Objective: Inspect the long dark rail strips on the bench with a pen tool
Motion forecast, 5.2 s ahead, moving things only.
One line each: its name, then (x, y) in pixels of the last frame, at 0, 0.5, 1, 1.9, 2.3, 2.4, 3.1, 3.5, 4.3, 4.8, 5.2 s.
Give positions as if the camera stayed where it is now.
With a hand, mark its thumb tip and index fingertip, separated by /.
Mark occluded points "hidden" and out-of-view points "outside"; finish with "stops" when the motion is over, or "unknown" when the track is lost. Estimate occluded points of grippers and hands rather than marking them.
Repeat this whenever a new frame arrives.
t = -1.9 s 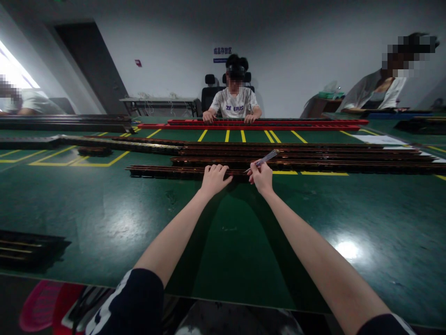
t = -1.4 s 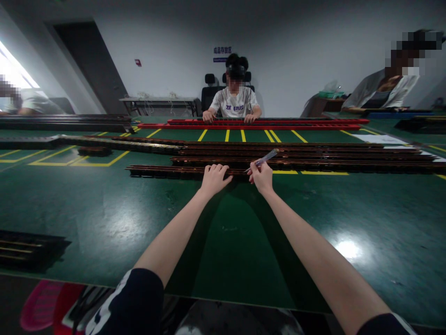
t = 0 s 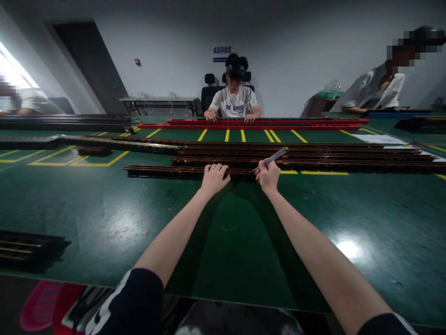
pale purple pen tool: (272, 158) (270, 158) (271, 158) (270, 159) (271, 158) (271, 158) (276, 159) (275, 159) (282, 159) (266, 168) (255, 172)
right hand: (259, 157)/(259, 165) (258, 158)/(258, 165) (258, 159)/(258, 165) (258, 159)/(258, 165) (258, 158)/(259, 164) (258, 158)/(259, 164) (264, 158)/(264, 164) (263, 159)/(263, 165) (272, 158)/(269, 163) (258, 162)/(257, 164) (248, 171)/(248, 170)

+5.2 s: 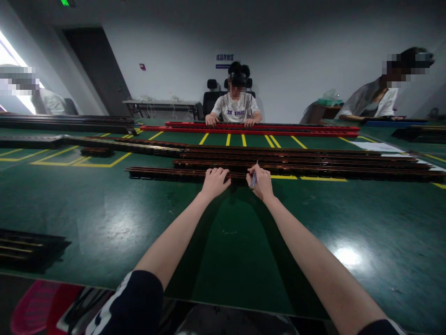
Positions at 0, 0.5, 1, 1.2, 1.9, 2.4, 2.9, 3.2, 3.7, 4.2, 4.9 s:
bunch of long dark brown rail strips: (201, 176) (201, 176) (208, 176) (210, 176) (218, 176) (221, 176) (230, 177) (230, 177) (240, 178) (241, 178) (252, 179)
left hand: (230, 178)/(230, 173) (229, 178)/(229, 173) (231, 179)/(229, 171) (231, 178)/(229, 171) (223, 177)/(228, 170) stops

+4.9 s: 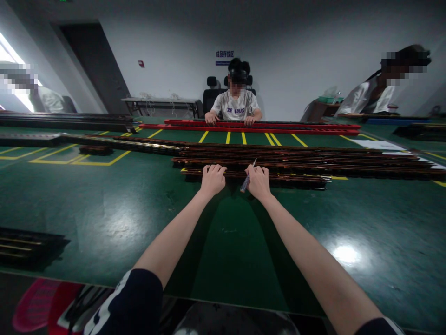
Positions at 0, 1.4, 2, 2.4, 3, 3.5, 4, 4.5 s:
bunch of long dark brown rail strips: (252, 178) (270, 179) (274, 180) (281, 181) (284, 181) stops
left hand: (222, 175)/(227, 170) (219, 173)/(225, 170) (219, 173)/(225, 170) (220, 173)/(225, 170) (218, 173)/(224, 169) (213, 168)/(217, 172) (213, 169)/(218, 176) (213, 169)/(218, 176)

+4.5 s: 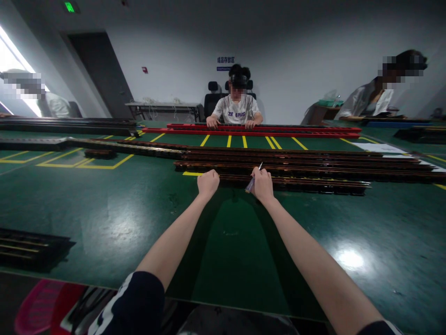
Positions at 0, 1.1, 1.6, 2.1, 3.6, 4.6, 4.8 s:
pale purple pen tool: (253, 181) (253, 180) (252, 171) (244, 161) (241, 165) stops
right hand: (254, 180)/(250, 177) (251, 182)/(249, 178) (242, 167)/(238, 171) (233, 160)/(235, 166) (227, 165)/(231, 170) stops

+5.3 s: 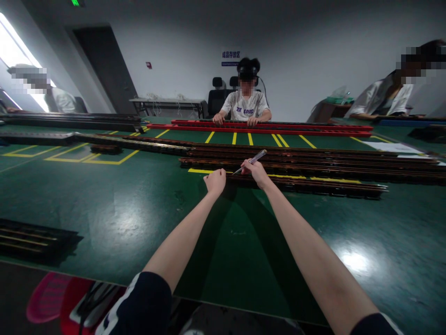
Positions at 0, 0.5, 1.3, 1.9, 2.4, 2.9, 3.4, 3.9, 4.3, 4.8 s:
pale purple pen tool: (252, 161) (258, 160) (260, 161) (264, 161) (262, 160) (262, 161) (262, 160) (265, 160) stops
bunch of long dark brown rail strips: (297, 185) (295, 185) (294, 185) (294, 185) (294, 185) (291, 184) (287, 184) stops
left hand: (222, 169)/(226, 179) (222, 168)/(226, 179) (238, 180)/(238, 175) (236, 179)/(237, 176) (234, 178)/(236, 175) (232, 178)/(236, 175) (229, 180)/(237, 172) (240, 180)/(241, 173) stops
right hand: (240, 158)/(242, 166) (248, 161)/(249, 165) (251, 163)/(250, 167) (255, 161)/(256, 166) (253, 157)/(254, 165) (253, 159)/(253, 166) (254, 158)/(253, 166) (256, 158)/(256, 165) stops

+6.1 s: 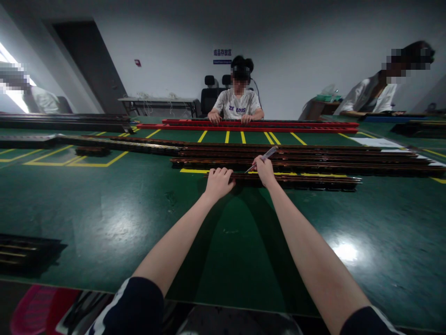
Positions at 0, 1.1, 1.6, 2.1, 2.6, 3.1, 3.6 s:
bunch of long dark brown rail strips: (277, 181) (273, 179) (267, 179) stops
left hand: (234, 179)/(233, 173) (230, 178)/(232, 173) (225, 177)/(232, 172) (229, 177)/(234, 172) (235, 178)/(234, 172) stops

